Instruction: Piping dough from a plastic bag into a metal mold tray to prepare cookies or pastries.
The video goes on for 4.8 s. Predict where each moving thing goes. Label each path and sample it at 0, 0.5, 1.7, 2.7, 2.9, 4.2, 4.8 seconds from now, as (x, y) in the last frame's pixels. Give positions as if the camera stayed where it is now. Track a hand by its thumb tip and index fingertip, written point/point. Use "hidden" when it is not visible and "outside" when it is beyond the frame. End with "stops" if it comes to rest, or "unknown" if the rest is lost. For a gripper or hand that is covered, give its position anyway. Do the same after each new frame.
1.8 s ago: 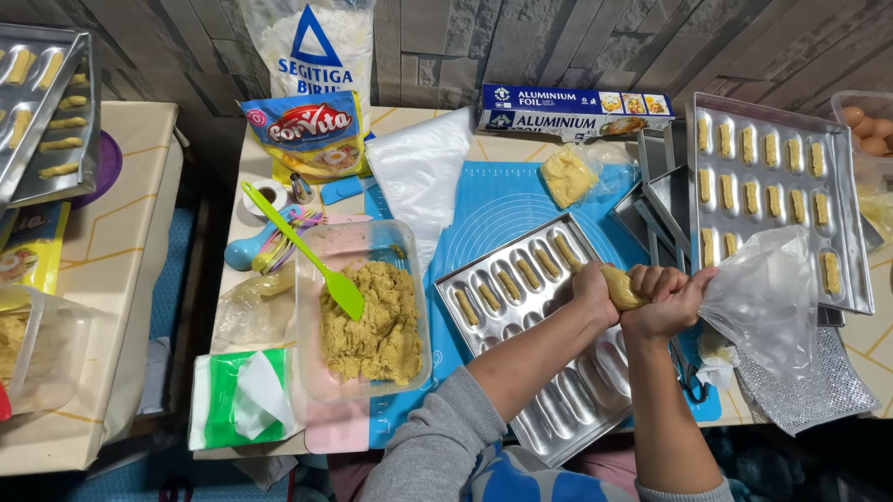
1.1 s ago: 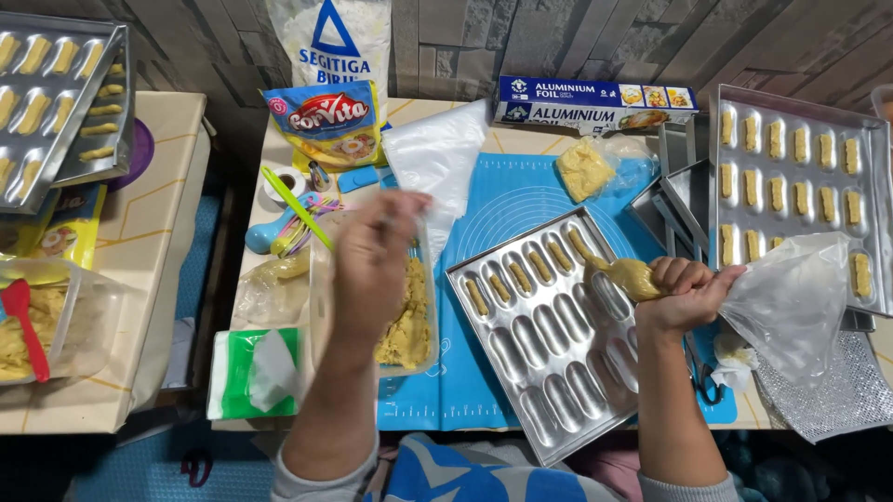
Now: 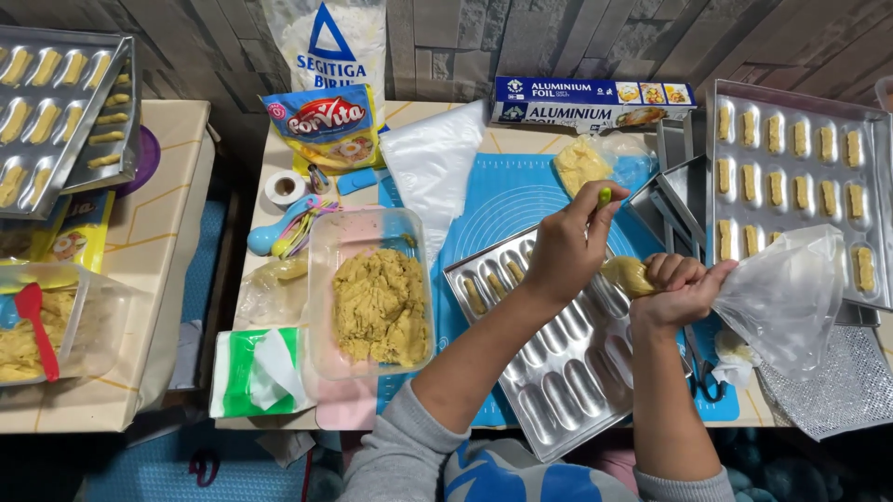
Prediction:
clear piping bag with dough: (636, 278) (637, 280) (668, 287) (604, 345) (593, 343) (561, 331) (571, 337)
green silicone spatula: (600, 206) (604, 208) (329, 234) (308, 250) stops
left hand: (615, 206)/(624, 196) (613, 210)/(620, 202) (312, 204)/(311, 186) (570, 328)/(588, 331) (560, 312)/(566, 308) (534, 294)/(522, 294) (545, 310)/(528, 298)
right hand: (736, 265)/(675, 297) (735, 274)/(677, 300) (790, 288)/(719, 314) (713, 330)/(652, 367) (674, 343)/(632, 352) (612, 351)/(615, 343) (586, 345)/(603, 340)

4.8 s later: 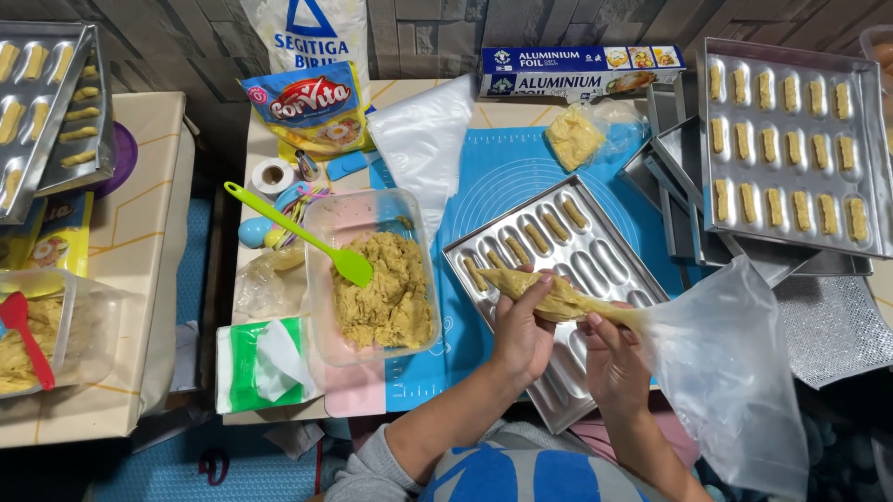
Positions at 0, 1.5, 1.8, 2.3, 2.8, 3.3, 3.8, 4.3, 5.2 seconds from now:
clear piping bag with dough: (575, 304) (561, 294) (563, 300) (570, 324) (566, 358) (555, 360) (551, 361) (553, 368) (563, 385)
left hand: (549, 279)/(529, 269) (540, 260)/(522, 255) (545, 264)/(526, 258) (558, 284)/(542, 282) (576, 322)/(575, 338) (560, 323)/(556, 344) (552, 324)/(551, 343) (554, 326)/(549, 347) (555, 336)/(560, 364)
right hand: (591, 311)/(608, 305) (585, 330)/(579, 326) (595, 332)/(597, 332) (603, 339)/(593, 347) (647, 361)/(609, 397) (628, 364)/(598, 401) (626, 362)/(595, 399) (632, 368)/(599, 404) (643, 385)/(610, 424)

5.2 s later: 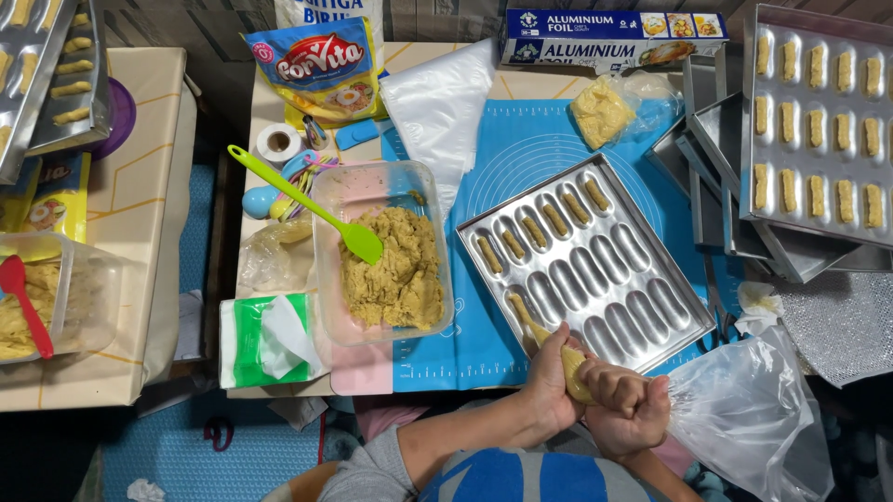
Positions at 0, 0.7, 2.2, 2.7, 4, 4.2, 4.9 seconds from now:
clear piping bag with dough: (576, 374) (579, 377) (582, 367) (583, 371) (591, 365) (594, 365) (620, 345)
green silicone spatula: (311, 205) (311, 205) (326, 219) (536, 296) (343, 271) (353, 262) (339, 268)
left hand: (568, 322)/(572, 352) (571, 330)/(573, 356) (306, 209)/(310, 189) (548, 307)/(552, 285) (323, 261)/(312, 245) (332, 249)/(329, 240) (600, 338)/(603, 339)
right hand: (664, 380)/(625, 416) (666, 385)/(628, 421) (670, 370)/(632, 407) (670, 376)/(633, 412) (685, 371)/(646, 405) (691, 372)/(650, 406) (745, 371)/(680, 395)

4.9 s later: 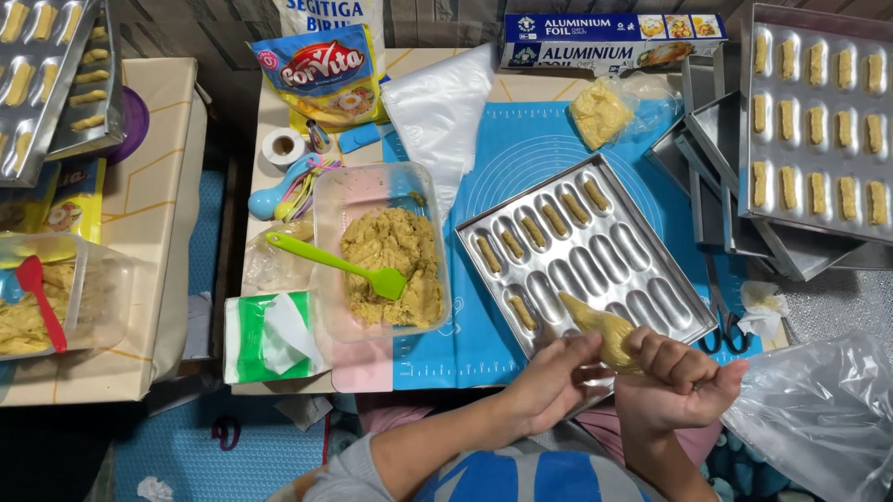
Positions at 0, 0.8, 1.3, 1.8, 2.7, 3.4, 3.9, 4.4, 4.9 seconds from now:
clear piping bag with dough: (617, 343) (589, 333) (586, 332) (587, 337) (595, 349) (599, 362) stops
left hand: (597, 337)/(602, 338) (598, 294)/(595, 313) (595, 294)/(580, 317) (590, 296)/(582, 318) (593, 308)/(592, 332) (603, 325)/(592, 346) (599, 326)/(598, 349) (598, 344)/(634, 397) (281, 248)/(212, 237)
right hand: (741, 367)/(677, 393) (667, 340)/(630, 370) (666, 337)/(631, 369) (670, 342)/(633, 374) (682, 357)/(644, 389) (685, 369)/(649, 402) (688, 374)/(651, 407) stops

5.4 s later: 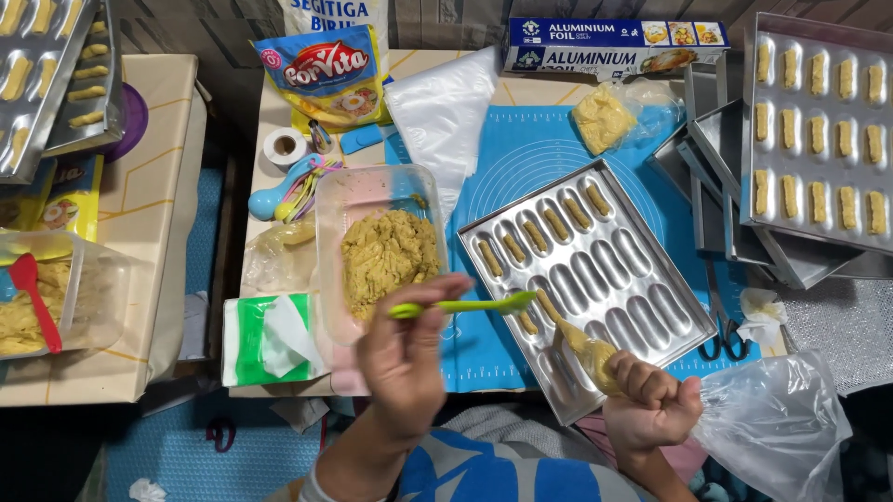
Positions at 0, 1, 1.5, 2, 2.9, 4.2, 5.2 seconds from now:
clear piping bag with dough: (603, 365) (608, 370) (628, 366) (628, 367) (626, 344) (594, 313) (604, 312)
green silicone spatula: (467, 305) (546, 309) (365, 306) (351, 275) (340, 277) stops
left hand: (435, 312)/(445, 299) (556, 310)/(564, 294) (335, 318)/(332, 301) (321, 261)/(322, 253) (610, 304)/(616, 307) (566, 265)/(563, 271) (597, 282)/(572, 266)
right hand: (695, 381)/(654, 410) (705, 397)/(659, 422) (737, 391)/(685, 417) (739, 390)/(687, 417) (726, 357)/(675, 374) (640, 339)/(626, 343) (618, 328)/(629, 329)

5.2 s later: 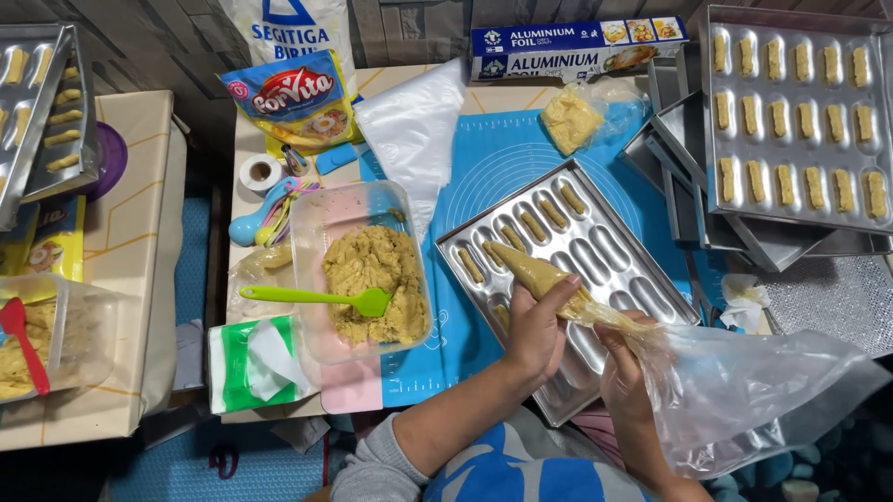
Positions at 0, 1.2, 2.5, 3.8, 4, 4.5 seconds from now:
clear piping bag with dough: (586, 310) (611, 331) (602, 333) (574, 312) (574, 314) (587, 327)
left hand: (576, 281)/(552, 266) (597, 304)/(574, 290) (591, 307)/(570, 293) (546, 278)/(534, 272) (549, 282)/(536, 272) (576, 304)/(561, 293)
right hand: (601, 325)/(613, 325) (600, 332)/(604, 307) (592, 323)/(602, 343) (612, 323)/(622, 309) (608, 320)/(607, 307) (590, 323)/(599, 326)

